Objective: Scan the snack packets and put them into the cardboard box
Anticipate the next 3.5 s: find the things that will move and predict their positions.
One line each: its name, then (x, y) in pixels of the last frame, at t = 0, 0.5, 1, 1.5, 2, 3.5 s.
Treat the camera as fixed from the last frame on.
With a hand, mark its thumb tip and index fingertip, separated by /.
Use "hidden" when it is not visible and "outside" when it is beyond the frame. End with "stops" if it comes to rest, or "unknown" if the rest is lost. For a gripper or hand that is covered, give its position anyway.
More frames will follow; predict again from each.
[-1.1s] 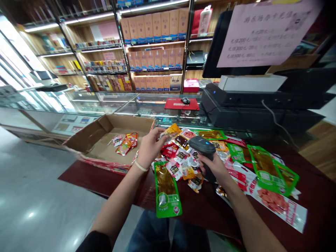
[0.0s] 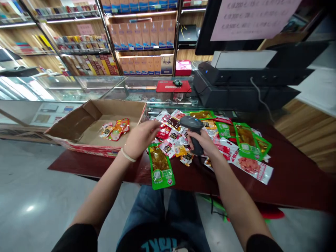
black handheld barcode scanner: (192, 125) (197, 123) (197, 122) (187, 128) (182, 131) (193, 124)
small white and pink snack packet: (167, 148) (171, 150) (166, 124) (161, 122) (160, 120) (132, 125)
left hand: (158, 130)/(162, 125) (169, 153)/(176, 149) (166, 120)/(164, 123) (164, 122)/(160, 120) (158, 121)/(161, 119) (130, 113)/(133, 112)
right hand: (188, 132)/(189, 135) (192, 130)/(193, 134) (192, 128)/(194, 133) (183, 136)/(186, 135) (180, 139)/(180, 132) (186, 130)/(190, 135)

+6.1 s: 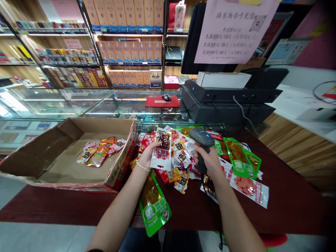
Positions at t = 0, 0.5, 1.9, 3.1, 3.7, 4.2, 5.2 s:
black handheld barcode scanner: (202, 139) (191, 147) (207, 139) (216, 137) (181, 149) (186, 146) (191, 143)
long white packet of dark snack: (162, 148) (163, 149) (129, 135) (99, 155) stops
small white and pink snack packet: hidden hidden hidden (161, 136) (152, 137) (158, 138) (117, 146)
left hand: (162, 140)/(168, 141) (167, 146)/(167, 144) (135, 139)/(139, 132) (166, 135)/(164, 132) (153, 138)/(153, 135) (158, 137)/(156, 135) (109, 137)/(111, 134)
right hand: (193, 146)/(195, 148) (186, 155)/(190, 157) (199, 146)/(201, 150) (208, 142)/(208, 146) (177, 158)/(182, 157) (181, 154)/(185, 156) (185, 151)/(188, 155)

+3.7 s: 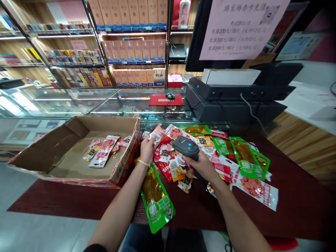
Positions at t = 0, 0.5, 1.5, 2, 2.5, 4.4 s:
black handheld barcode scanner: (186, 148) (190, 145) (196, 142) (218, 136) (219, 136) (198, 141)
small white and pink snack packet: (156, 135) (162, 136) (121, 144) hidden hidden hidden
small orange and white snack packet: hidden hidden hidden (186, 148) (184, 149) (139, 121)
left hand: (157, 136)/(157, 133) (162, 136)/(160, 134) (114, 135)/(116, 132) (174, 145)/(175, 141) (188, 152)/(185, 144) (135, 129)/(134, 123)
right hand: (182, 157)/(186, 156) (185, 153)/(190, 155) (189, 149)/(193, 154) (210, 142)/(209, 145) (210, 141)/(211, 145) (192, 149)/(195, 156)

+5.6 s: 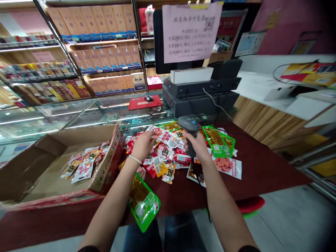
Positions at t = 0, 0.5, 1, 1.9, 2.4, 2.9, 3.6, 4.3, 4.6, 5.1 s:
black handheld barcode scanner: (189, 127) (193, 124) (186, 127) (164, 143) (168, 137) (166, 138) (167, 154) (173, 195) (182, 184) (187, 167)
long white and red snack packet: (162, 135) (166, 141) (134, 134) (137, 139) (137, 131) (90, 150) (80, 150) stops
large green snack packet: (142, 201) (142, 201) (142, 201) (142, 201) (142, 201) (142, 201) (142, 201) (142, 204) (149, 204) (133, 160)
left hand: (155, 138)/(157, 135) (159, 141)/(165, 135) (137, 135)/(137, 134) (140, 141)/(137, 138) (138, 137)/(132, 131) (76, 144)/(75, 136) (97, 165)/(104, 157) (144, 231)/(146, 203) (139, 215)/(143, 206) (132, 165)/(131, 160)
right hand: (183, 132)/(185, 136) (186, 131)/(188, 134) (179, 134)/(182, 137) (162, 152)/(163, 148) (163, 145)/(170, 147) (161, 147)/(168, 150) (161, 166)/(166, 165) (166, 213)/(174, 208) (176, 202)/(181, 196) (180, 180)/(186, 178)

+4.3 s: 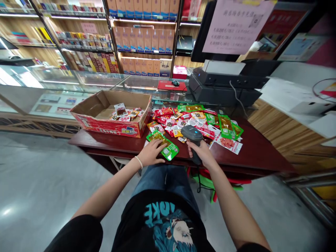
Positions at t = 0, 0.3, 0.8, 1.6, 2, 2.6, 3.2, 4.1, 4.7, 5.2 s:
black handheld barcode scanner: (192, 135) (199, 131) (204, 124) (200, 122) (193, 119) (206, 119) (234, 129) (198, 103) (194, 109) (192, 110)
large green snack packet: (163, 146) (171, 143) (166, 116) (162, 101) (131, 95) (137, 102) stops
small white and orange snack packet: hidden hidden hidden hidden hidden hidden (188, 117) (172, 112) (163, 113) (165, 112)
left hand: (164, 158)/(167, 145) (165, 145)/(168, 142) (167, 115)/(164, 116) (161, 104)/(159, 104) (130, 98)/(126, 95) (146, 98)/(146, 95) (188, 121)/(192, 116) (172, 111)/(171, 108) (166, 107)/(169, 106) (168, 108)/(172, 108)
right hand: (186, 141)/(189, 144) (193, 137)/(195, 140) (198, 129)/(200, 132) (194, 127)/(198, 134) (187, 124)/(191, 130) (200, 124)/(203, 131) (226, 133)/(229, 142) (193, 108)/(195, 113) (189, 113)/(191, 120) (187, 115)/(190, 121)

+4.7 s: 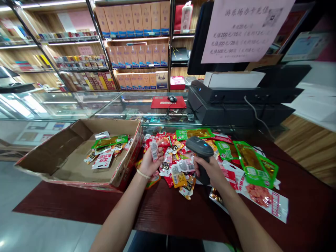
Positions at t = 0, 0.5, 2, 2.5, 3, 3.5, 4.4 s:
small white and orange snack packet: (154, 150) (158, 149) (156, 138) (116, 147) (110, 146) stops
small white snack packet with black label: (165, 167) (165, 167) (165, 167) (165, 167) (165, 167) (168, 157) (171, 150)
left hand: (157, 143)/(162, 140) (160, 144)/(167, 144) (154, 140)/(155, 135) (121, 146)/(120, 135) (168, 167)/(172, 156) (169, 153)/(169, 156) (169, 151)/(167, 148)

